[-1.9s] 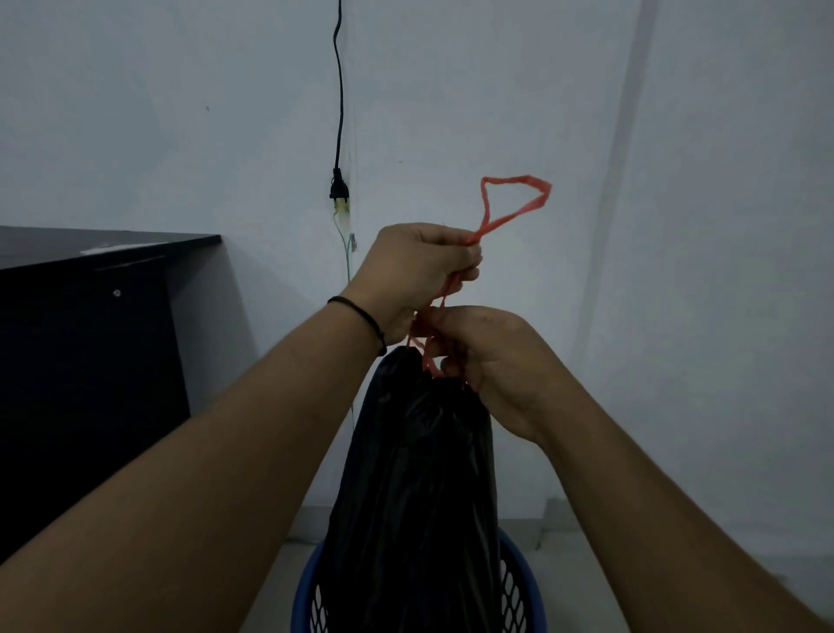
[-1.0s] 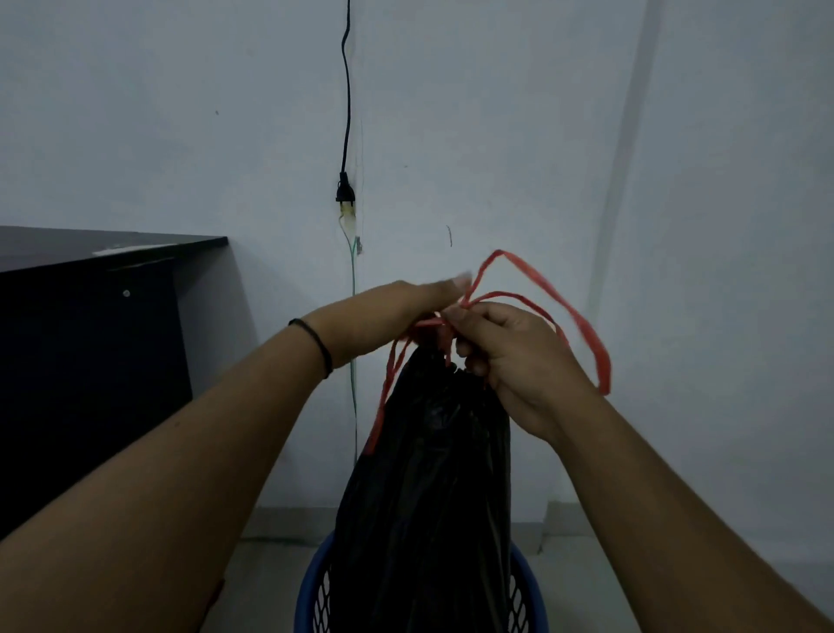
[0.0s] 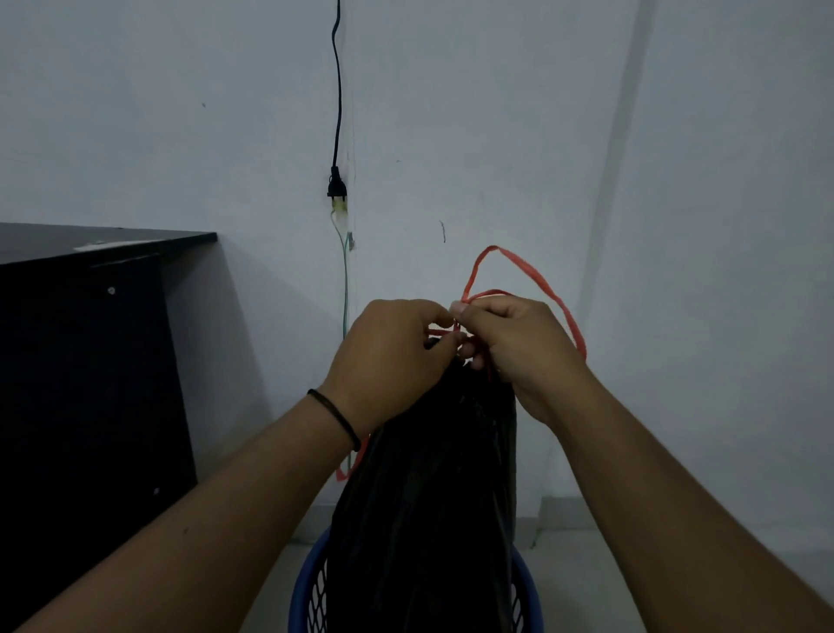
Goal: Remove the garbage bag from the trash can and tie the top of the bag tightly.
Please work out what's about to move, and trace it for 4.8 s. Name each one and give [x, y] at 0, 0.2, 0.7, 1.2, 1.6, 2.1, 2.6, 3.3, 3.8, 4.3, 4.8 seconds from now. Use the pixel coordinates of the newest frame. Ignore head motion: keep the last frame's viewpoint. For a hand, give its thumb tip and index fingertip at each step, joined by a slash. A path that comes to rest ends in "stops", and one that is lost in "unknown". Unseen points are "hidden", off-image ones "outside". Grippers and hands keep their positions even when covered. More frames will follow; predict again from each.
black garbage bag with red drawstring: [425, 509] [427, 510] [429, 505] [430, 507] [432, 509] [427, 515] [439, 515] [435, 508] [438, 492] [428, 482] [422, 498]
left hand: [465, 317]/[457, 296] [461, 338]/[456, 333] [449, 345]/[439, 353] [452, 343]/[456, 357] [458, 332]/[455, 350] [461, 333]/[456, 354] [472, 338]/[464, 363] [414, 349]/[410, 348] [449, 301]/[462, 310] [486, 271]/[473, 180] [459, 334]/[470, 331]
right hand: [456, 300]/[446, 318] [454, 301]/[449, 323] [469, 347]/[463, 343] [446, 350]/[453, 362] [498, 332]/[491, 340] [624, 360]/[623, 358] [498, 351]/[484, 362] [522, 383]/[538, 416] [499, 314]/[492, 309] [449, 325]/[430, 337] [447, 324]/[447, 333]

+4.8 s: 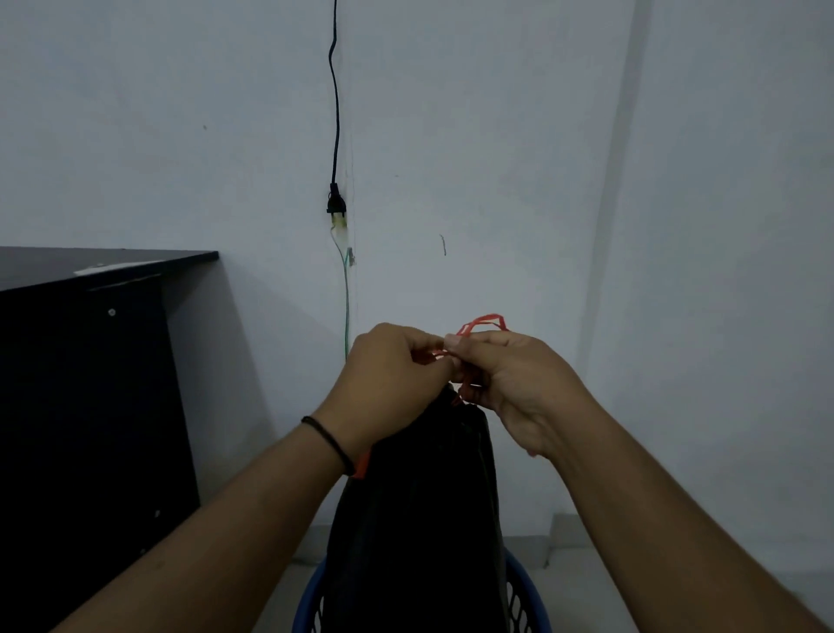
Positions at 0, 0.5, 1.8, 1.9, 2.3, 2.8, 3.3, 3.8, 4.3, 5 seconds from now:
black garbage bag with red drawstring: [417, 525] [422, 529] [425, 537] [426, 543] [439, 556] [428, 577] [420, 609] [429, 602] [427, 514] [409, 525]
left hand: [454, 352]/[466, 348] [446, 375]/[448, 362] [467, 352]/[464, 371] [467, 357]/[466, 376] [427, 358]/[428, 378] [438, 379]/[457, 390] [456, 357]/[471, 398] [489, 517]/[458, 414] [451, 455]/[454, 444] [406, 495]/[411, 492]
right hand: [441, 341]/[441, 350] [442, 341]/[450, 360] [469, 366]/[462, 393] [479, 365]/[475, 396] [539, 436]/[564, 469] [448, 434]/[459, 419] [427, 472]/[450, 422] [435, 474]/[429, 468] [449, 427]/[458, 445] [460, 459]/[473, 479]

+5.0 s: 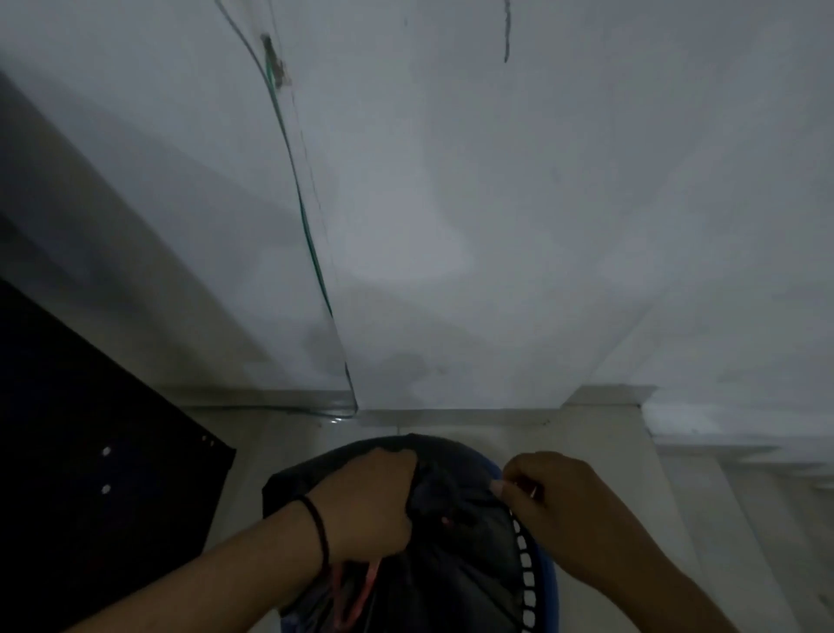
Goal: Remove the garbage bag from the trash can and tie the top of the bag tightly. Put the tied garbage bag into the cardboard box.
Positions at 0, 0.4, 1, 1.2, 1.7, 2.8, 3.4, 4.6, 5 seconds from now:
black garbage bag with red drawstring: [410, 548] [427, 622] outside [429, 620] outside hidden hidden hidden hidden
left hand: [408, 502]/[415, 486] [409, 499]/[418, 455] [419, 480]/[440, 460] [420, 387]/[436, 363] unknown
right hand: [488, 473]/[504, 500] [566, 602]/[561, 578] outside outside outside unknown

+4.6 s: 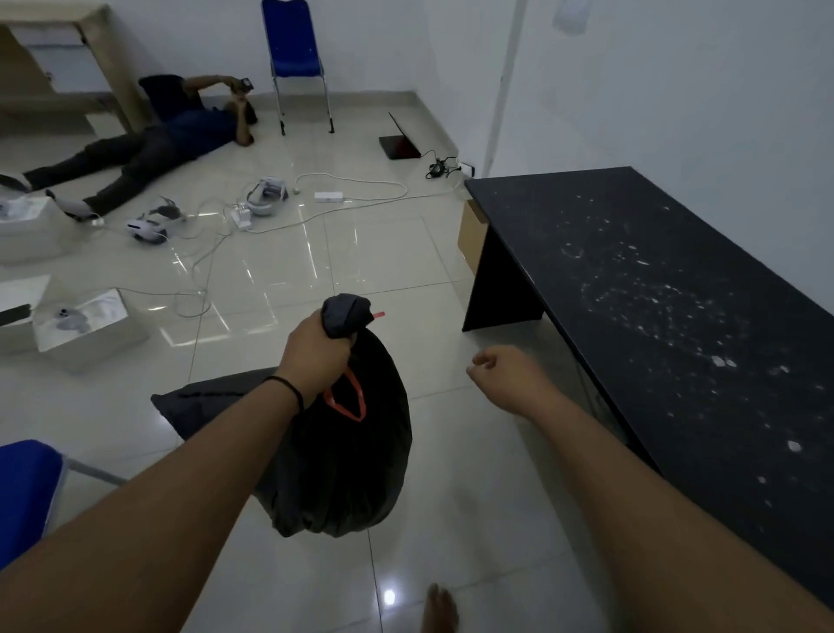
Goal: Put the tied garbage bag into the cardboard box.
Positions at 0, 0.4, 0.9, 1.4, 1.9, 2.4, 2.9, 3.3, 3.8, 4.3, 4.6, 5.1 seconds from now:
black garbage bag with red drawstring: [326, 433] [357, 295] [360, 174] [382, 116] [423, 81] [473, 65] [508, 75] [517, 104] [509, 163] [507, 204] [497, 220] [496, 221]
left hand: [353, 328]/[348, 325] [354, 225]/[350, 224] [371, 136]/[367, 135] [393, 86]/[390, 86] [440, 69]/[439, 67] [497, 56]/[495, 56] [536, 68]/[536, 71] [544, 105]/[544, 105] [531, 153]/[537, 163] [502, 210]/[519, 207] [502, 221]/[524, 213] [498, 214]/[516, 218]
right hand: [470, 365]/[472, 358] [443, 251]/[446, 254] [424, 158]/[428, 164] [444, 108]/[445, 114] [477, 105]/[472, 104] [518, 99]/[518, 108] [543, 109]/[541, 117] [535, 124]/[550, 129] [526, 175]/[524, 172] [531, 204]/[529, 205] [515, 222]/[518, 225] [497, 232]/[517, 230]

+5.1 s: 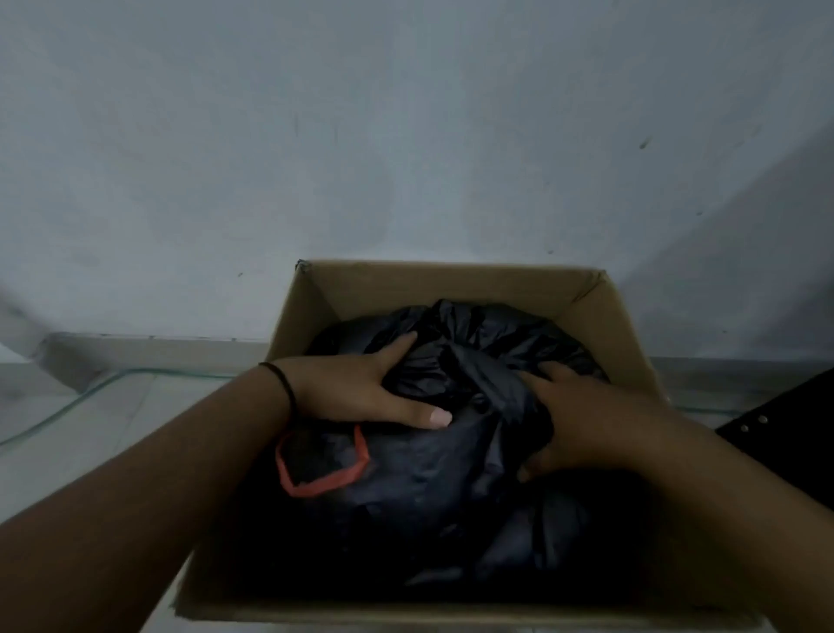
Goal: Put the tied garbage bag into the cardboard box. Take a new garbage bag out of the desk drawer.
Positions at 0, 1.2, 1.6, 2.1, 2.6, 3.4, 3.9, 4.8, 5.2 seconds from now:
black garbage bag with red drawstring: [437, 450] [449, 444] [447, 448] [454, 429] [521, 409] [521, 409] [521, 409] hidden hidden
left hand: [444, 426]/[431, 338] [411, 413]/[412, 412] [438, 422]/[428, 381] [436, 315]/[409, 318] unknown
right hand: [511, 475]/[499, 369] [453, 432]/[439, 416] [491, 437]/[490, 389] [513, 356]/[526, 332] unknown

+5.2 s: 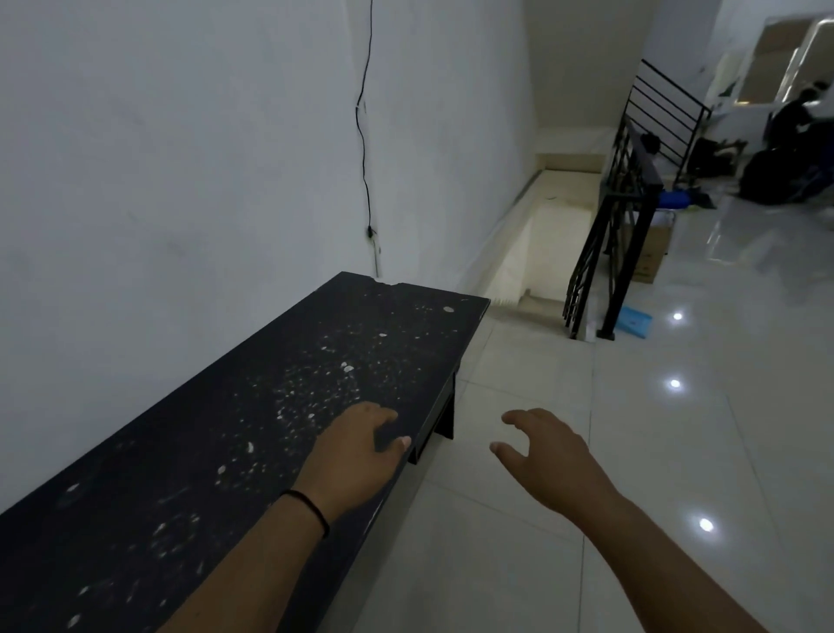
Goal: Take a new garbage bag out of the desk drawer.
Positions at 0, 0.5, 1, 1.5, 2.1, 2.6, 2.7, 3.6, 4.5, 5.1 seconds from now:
black desk drawer with lock: [435, 412] [435, 412] [435, 412] [435, 412] [435, 412] [435, 412] [435, 412] [412, 356] [424, 367] [442, 380]
left hand: [412, 433]/[401, 406] [500, 339]/[486, 329] [482, 310]/[475, 307] [479, 329]/[466, 327] [465, 372]/[452, 360] [454, 374]/[450, 359] [456, 374]/[450, 358] [481, 371]/[456, 355] [474, 377]/[462, 372] [502, 378]/[493, 378]
right hand: [490, 438]/[498, 408] [552, 328]/[545, 316] [518, 295]/[509, 288] [508, 312]/[496, 309] [480, 362]/[477, 365] [459, 362]/[453, 360] [458, 360]/[452, 352] [467, 360]/[464, 360] [481, 373]/[482, 372] [506, 355]/[494, 348]

